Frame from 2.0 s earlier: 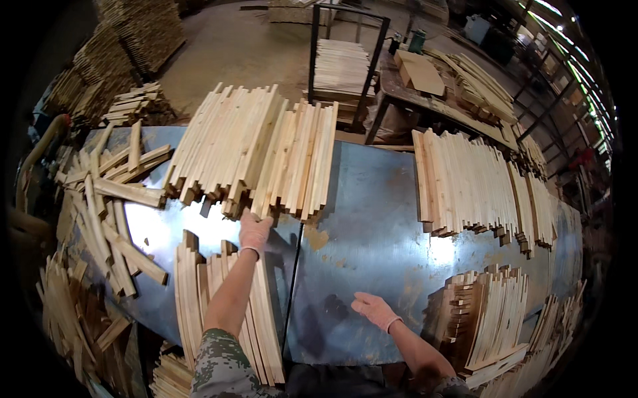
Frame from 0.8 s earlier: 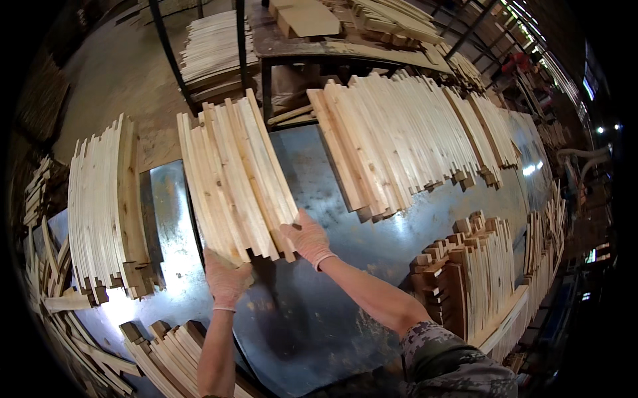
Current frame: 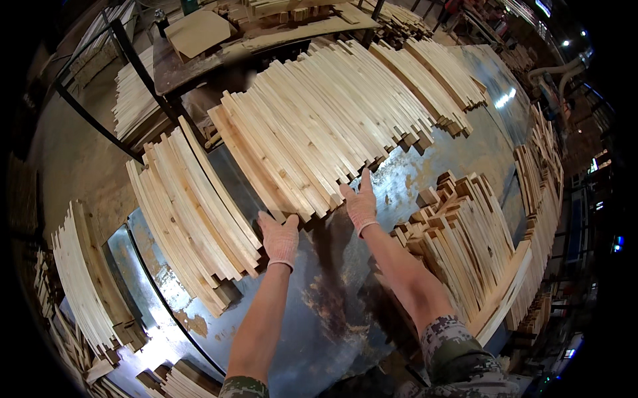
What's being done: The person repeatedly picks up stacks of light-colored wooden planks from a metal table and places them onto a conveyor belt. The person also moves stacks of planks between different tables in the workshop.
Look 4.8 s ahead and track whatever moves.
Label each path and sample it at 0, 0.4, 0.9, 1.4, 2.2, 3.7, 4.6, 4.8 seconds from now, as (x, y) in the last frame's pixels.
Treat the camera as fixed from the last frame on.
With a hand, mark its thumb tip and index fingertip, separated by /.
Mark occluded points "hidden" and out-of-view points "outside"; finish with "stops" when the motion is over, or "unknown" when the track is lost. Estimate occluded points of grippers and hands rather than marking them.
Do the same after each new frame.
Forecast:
bundle of knotty wooden planks: (191, 214) (191, 214) (191, 214) (183, 213) (230, 315) hidden hidden hidden
bundle of pale wooden planks: (274, 154) (281, 150) (283, 157) (259, 169) (311, 272) outside hidden hidden
left hand: (303, 216)/(272, 209) (298, 212)/(265, 200) (216, 226)/(193, 213) (182, 241)/(166, 239) (220, 330)/(198, 319) outside unknown
right hand: (345, 186)/(369, 172) (336, 190)/(349, 180) (319, 167)/(324, 165) (285, 154)/(301, 156) (350, 255)/(357, 238) (317, 388)/(287, 374) unknown

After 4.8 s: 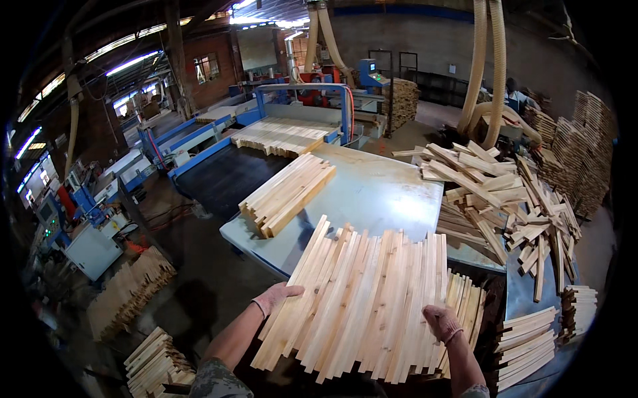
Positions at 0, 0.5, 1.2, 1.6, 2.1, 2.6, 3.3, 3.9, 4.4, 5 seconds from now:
bundle of knotty wooden planks: (329, 301) (348, 240) (340, 208) (329, 212) (320, 210) (329, 214) (334, 212) (319, 207) (320, 205) (335, 223)
bundle of pale wooden planks: (404, 308) (411, 263) (391, 234) (386, 235) (374, 224) (384, 231) (388, 227) (374, 225) (373, 225) (391, 243)
left hand: (302, 291)/(308, 292) (333, 227)/(326, 229) (277, 190)/(264, 193) (268, 196)/(269, 195) (279, 195)/(269, 196) stops
right hand: (425, 312)/(431, 321) (432, 266)/(430, 268) (409, 239)/(414, 239) (407, 235)/(423, 248) (419, 231)/(434, 243) (433, 240)/(442, 253) (434, 239)/(442, 248) (423, 233)/(436, 246) stops

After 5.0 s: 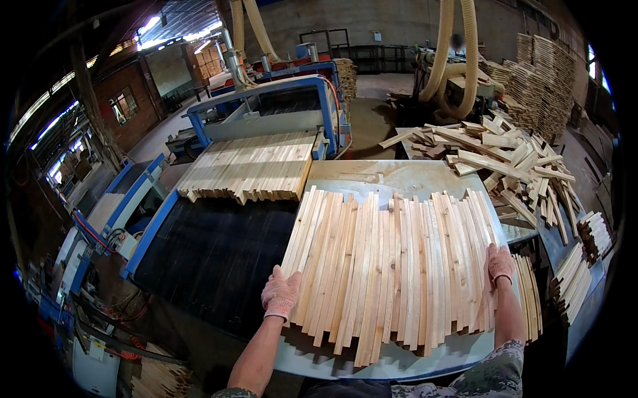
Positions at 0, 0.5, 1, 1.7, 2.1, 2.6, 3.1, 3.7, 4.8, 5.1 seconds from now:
bundle of knotty wooden planks: (384, 271) (383, 271) (382, 270) (383, 270) (384, 271) (381, 271) (387, 266) (286, 270) (206, 236) (235, 272)
bundle of pale wooden planks: (457, 264) (457, 263) (456, 263) (457, 263) (458, 263) (452, 265) (455, 260) (354, 263) (239, 250) hidden
narrow stack of wooden planks: (316, 261) (315, 261) (315, 261) (315, 260) (317, 261) (305, 264) (303, 256) (205, 248) (154, 216) hidden
right hand: (494, 244)/(502, 250) (495, 243)/(502, 252) (494, 243)/(501, 252) (494, 243)/(502, 252) (496, 244)/(503, 252) (494, 244)/(500, 252) (498, 243)/(503, 257) (429, 252)/(441, 262) (252, 269)/(275, 263) (282, 361)/(285, 349)

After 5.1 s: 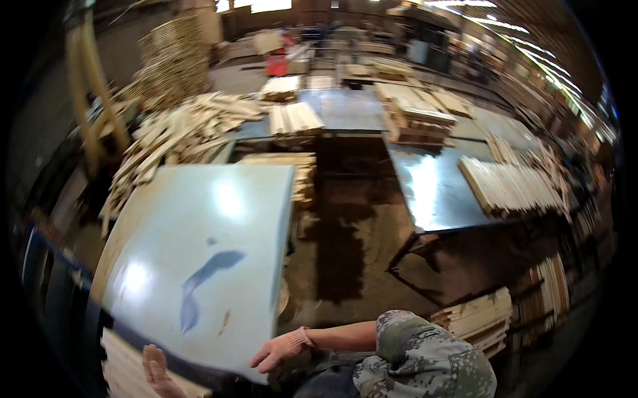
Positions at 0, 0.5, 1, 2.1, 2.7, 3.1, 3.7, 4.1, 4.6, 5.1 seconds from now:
bundle of knotty wooden planks: (135, 373) (135, 373) (135, 373) (135, 373) (135, 373) (135, 373) (135, 373) (135, 373) (135, 373) outside
small stack of light wooden planks: (295, 118) (295, 118) (295, 118) (294, 119) (302, 113) (295, 116) (269, 175) (239, 234) (184, 272) (176, 287)
left hand: (148, 368)/(145, 356) (343, 264)/(344, 262) (297, 160)/(302, 161) (277, 137)/(266, 140) (294, 124)/(286, 130) (294, 131)/(281, 137) (285, 202)/(262, 216) (259, 257)/(241, 274) (202, 309)/(188, 318) (181, 373)/(160, 379)
right hand: (263, 368)/(254, 368) (386, 269)/(380, 275) (370, 217)/(367, 223) (312, 127)/(317, 124) (320, 125)/(320, 129) (319, 126)/(317, 129) (285, 163)/(273, 168) (254, 212)/(241, 211) (200, 245)/(196, 245) (190, 264)/(191, 250)

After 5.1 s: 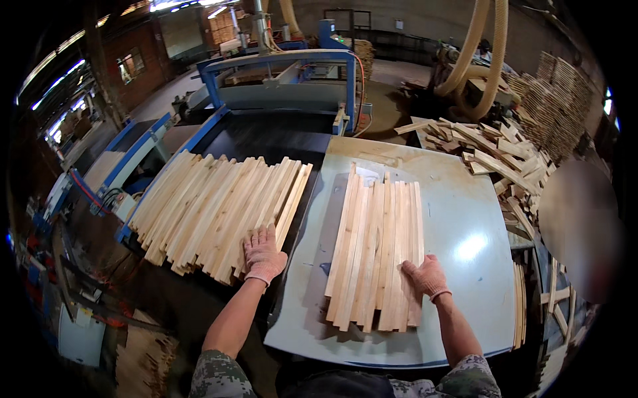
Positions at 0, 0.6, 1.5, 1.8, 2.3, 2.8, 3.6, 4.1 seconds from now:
bundle of knotty wooden planks: (214, 214) (218, 212) (276, 139) (276, 139) (276, 139) (276, 139) (276, 139) hidden
bundle of pale wooden planks: (267, 219) (262, 222) (281, 224) (297, 146) (297, 146) (297, 146) hidden hidden
left hand: (280, 252)/(268, 227) (270, 261)/(262, 230) (135, 209)/(118, 201) (131, 211)/(119, 199) (205, 314)/(212, 317) (245, 331)/(245, 338) (321, 366)/(317, 362) (369, 379)/(364, 373)
right hand: (405, 264)/(420, 258) (339, 258)/(350, 237) (305, 241)/(322, 234) (302, 239)/(319, 233) (291, 241)/(308, 233) (288, 313)/(301, 301) outside outside

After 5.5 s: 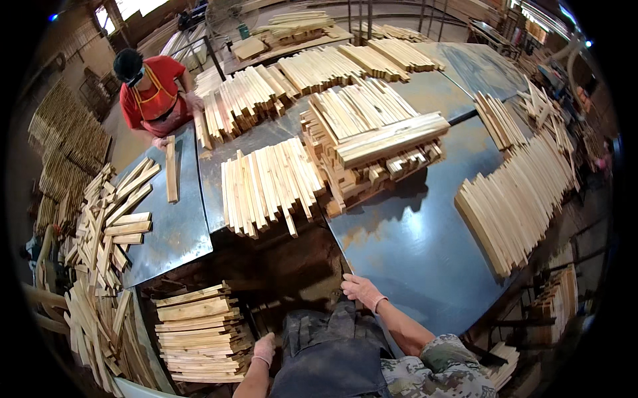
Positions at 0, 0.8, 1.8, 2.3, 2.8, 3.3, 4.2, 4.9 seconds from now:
wide stack of light wooden planks: (271, 184) (269, 180) (260, 177) (258, 178) (244, 195) (200, 248) hidden hidden
left hand: (274, 335)/(273, 341) (236, 218)/(230, 219) (224, 206)/(215, 201) (227, 195)/(228, 197) (217, 218)/(218, 216) (197, 302)/(188, 296) unknown
right hand: (343, 284)/(341, 279) (315, 192)/(338, 185) (319, 188)/(331, 183) (314, 169)/(331, 180) (307, 174)/(315, 181) (249, 173)/(253, 183) outside unknown

